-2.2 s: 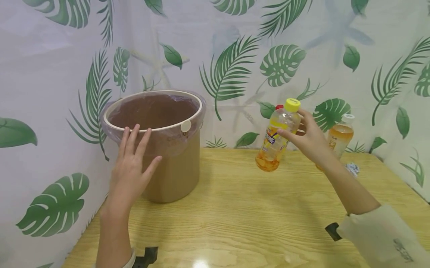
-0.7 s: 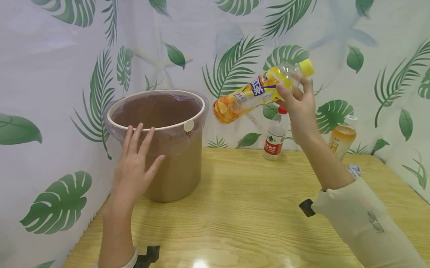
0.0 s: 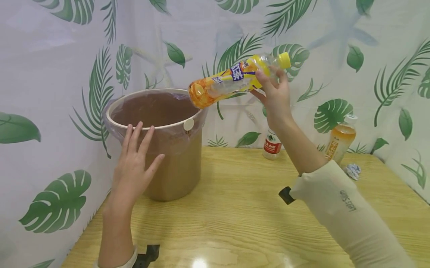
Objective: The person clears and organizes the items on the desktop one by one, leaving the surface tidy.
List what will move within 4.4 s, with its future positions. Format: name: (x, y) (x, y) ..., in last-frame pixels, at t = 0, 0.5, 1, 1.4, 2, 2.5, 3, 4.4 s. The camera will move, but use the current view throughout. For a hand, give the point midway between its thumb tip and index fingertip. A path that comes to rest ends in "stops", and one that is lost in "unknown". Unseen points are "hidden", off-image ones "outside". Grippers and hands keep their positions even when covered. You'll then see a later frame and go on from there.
iced tea bottle with yellow cap: (237, 80) (207, 91) (194, 99) (185, 105) (179, 119) hidden hidden hidden
right hand: (265, 74) (236, 82) (221, 88) (212, 93) (207, 96) (219, 99) (255, 111) (356, 157)

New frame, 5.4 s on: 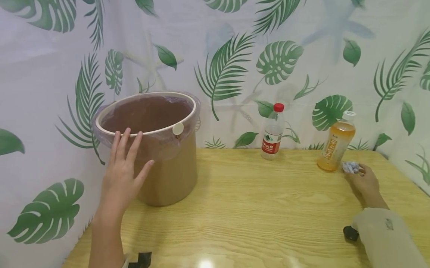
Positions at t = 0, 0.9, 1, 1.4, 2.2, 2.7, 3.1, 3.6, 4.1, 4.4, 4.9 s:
crumpled paper ball: hidden (347, 172) (347, 172) (349, 170) (345, 177) (343, 181) (344, 180) (342, 181) (332, 178) (322, 175) (303, 167)

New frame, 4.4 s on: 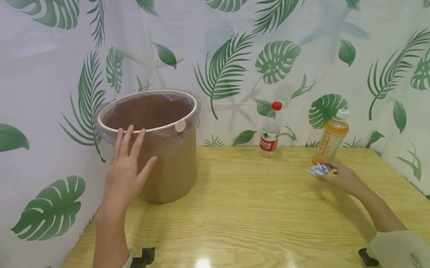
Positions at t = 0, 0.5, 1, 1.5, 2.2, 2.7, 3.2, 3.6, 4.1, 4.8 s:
crumpled paper ball: (319, 170) (303, 163) (286, 150) (270, 135) (233, 120) (207, 104) (184, 100) (177, 102) (174, 107) hidden
right hand: (315, 165) (300, 160) (284, 148) (270, 134) (237, 121) (213, 108) (191, 104) (183, 105) (181, 110) (191, 108)

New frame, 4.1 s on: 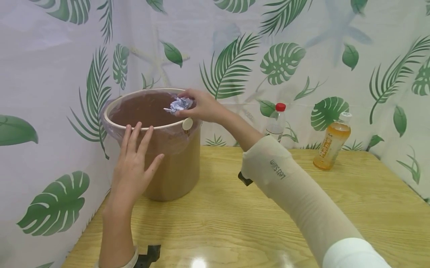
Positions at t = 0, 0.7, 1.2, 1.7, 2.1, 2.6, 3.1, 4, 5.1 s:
orange drink bottle with white cap: (333, 141) (333, 141) (333, 141) (333, 141) (333, 141) (333, 141) (333, 141) (329, 141) (322, 141)
right hand: (187, 109) (198, 107) (238, 109) (290, 112) (324, 118) (346, 126) (343, 132) (333, 129) (322, 128)

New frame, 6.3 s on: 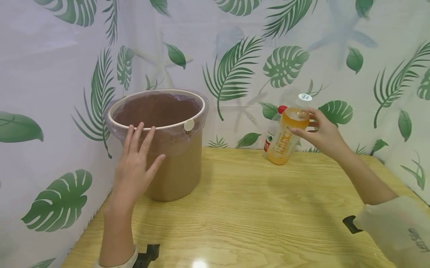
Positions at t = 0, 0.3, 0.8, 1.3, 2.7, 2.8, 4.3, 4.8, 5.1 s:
orange drink bottle with white cap: (288, 132) (281, 127) (273, 111) (263, 96) (215, 93) (211, 94) (165, 125) stops
right hand: (297, 121) (292, 117) (288, 103) (283, 92) (242, 93) (238, 93) (241, 104) (276, 114) (286, 120)

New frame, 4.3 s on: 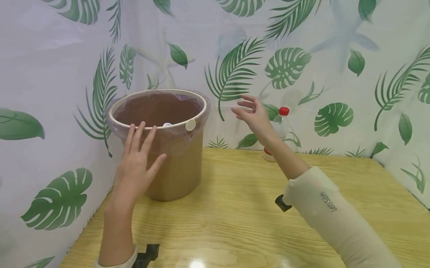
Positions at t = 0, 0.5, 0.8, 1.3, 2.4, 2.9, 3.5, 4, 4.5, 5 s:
clear water bottle with red cap: (279, 130) (279, 130) (279, 130) (275, 133) (269, 136) (270, 135) (269, 134) (269, 128) (268, 121) (266, 114)
right hand: (243, 105) (278, 116) (287, 122) (283, 126) (280, 128) (281, 128) (281, 126) (280, 121) (280, 117) (282, 111)

